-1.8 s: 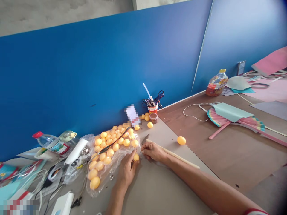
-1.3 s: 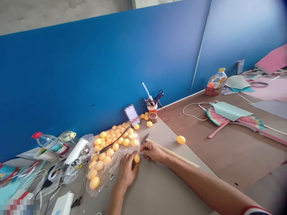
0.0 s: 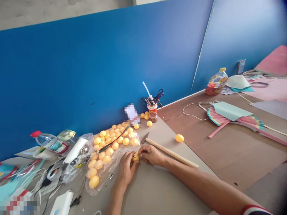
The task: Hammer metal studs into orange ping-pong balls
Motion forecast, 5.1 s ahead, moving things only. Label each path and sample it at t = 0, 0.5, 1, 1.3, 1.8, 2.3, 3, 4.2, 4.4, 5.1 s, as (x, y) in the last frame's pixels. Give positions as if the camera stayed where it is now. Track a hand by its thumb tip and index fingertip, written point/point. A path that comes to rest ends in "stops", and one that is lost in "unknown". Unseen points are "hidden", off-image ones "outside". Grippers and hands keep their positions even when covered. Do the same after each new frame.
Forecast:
right hand: (142, 156)/(139, 156) (142, 157)/(139, 157) (142, 158)/(140, 157) (142, 158)/(140, 158) (141, 150)/(142, 151) (141, 148)/(143, 149) (144, 158)/(141, 159) (143, 158)/(142, 160) (143, 158)/(142, 160) (143, 158)/(141, 157)

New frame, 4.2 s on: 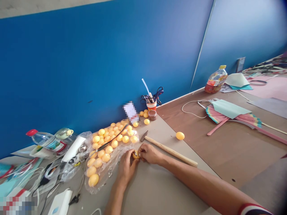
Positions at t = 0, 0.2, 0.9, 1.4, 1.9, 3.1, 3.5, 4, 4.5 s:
left hand: (136, 158)/(135, 151) (136, 158)/(135, 151) (136, 158)/(136, 152) (136, 159)/(136, 153) (136, 158)/(135, 151) (134, 157)/(131, 146) (134, 157)/(132, 147) stops
right hand: (142, 156)/(141, 158) (142, 156)/(141, 158) (142, 156)/(140, 155) (143, 155)/(141, 155) (141, 146)/(143, 149) (142, 154)/(139, 152) (142, 153)/(141, 154) (143, 149)/(142, 149) (140, 153)/(139, 152)

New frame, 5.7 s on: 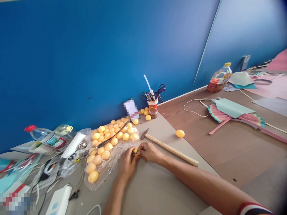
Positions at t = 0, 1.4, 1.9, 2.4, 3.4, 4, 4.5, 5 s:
orange ping-pong ball with studs: (136, 152) (132, 150) (128, 148) stops
wooden-handled hammer: (170, 149) (170, 148) (169, 145) (155, 152) (158, 151) stops
left hand: (136, 155)/(136, 149) (133, 153)/(131, 146) (128, 150)/(126, 145) (128, 151)/(129, 145) (129, 152)/(129, 144) (128, 152)/(128, 144) (129, 153)/(130, 145) (127, 155)/(129, 144)
right hand: (142, 154)/(139, 154) (150, 137)/(148, 136) (151, 137)/(151, 138) (141, 141)/(143, 148) (141, 143)/(137, 141) (140, 147)/(137, 148) stops

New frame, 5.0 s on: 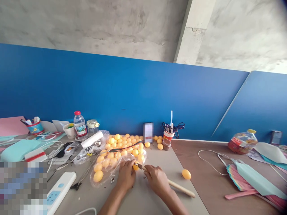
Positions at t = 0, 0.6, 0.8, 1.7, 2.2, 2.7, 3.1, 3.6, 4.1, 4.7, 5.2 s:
left hand: (132, 171)/(137, 162) (135, 171)/(139, 163) (135, 173)/(139, 164) (138, 173)/(140, 167) (137, 172)/(140, 168) (137, 172)/(139, 164) (138, 174)/(139, 168) (138, 173)/(138, 168) (137, 173)/(137, 162) (138, 173)/(138, 169) (137, 172)/(138, 167)

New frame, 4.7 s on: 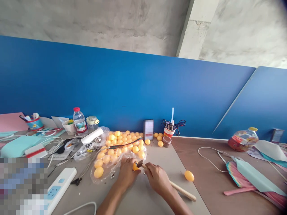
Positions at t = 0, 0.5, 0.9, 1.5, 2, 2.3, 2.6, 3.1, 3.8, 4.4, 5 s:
wooden-handled hammer: (166, 180) (168, 178) (167, 177) (167, 178) (167, 179) (166, 179) (166, 179) (167, 180) (175, 175) stops
right hand: (147, 167)/(146, 171) (148, 166)/(147, 168) (148, 165)/(146, 168) (148, 166)/(146, 169) (148, 167)/(147, 171) (148, 168)/(147, 172) (148, 167)/(146, 170) (148, 165)/(147, 170) (156, 160)/(155, 161) (154, 162)/(151, 161) (150, 175)/(145, 175)

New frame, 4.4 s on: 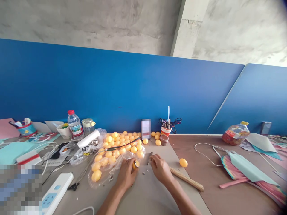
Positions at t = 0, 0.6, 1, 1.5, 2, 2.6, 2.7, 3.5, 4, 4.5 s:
small metal stud: (143, 173) (143, 171) (143, 170) (143, 169) (142, 168) (141, 168) (141, 169) (144, 164) (145, 164) (142, 166)
right hand: (153, 161)/(149, 160) (149, 174)/(144, 175) (149, 173)/(145, 176) (144, 169)/(145, 169) (142, 168)/(143, 168) (142, 168)/(142, 168) (142, 168)/(142, 169) (144, 164)/(145, 165) (143, 164)/(145, 164) (143, 168)/(142, 169)

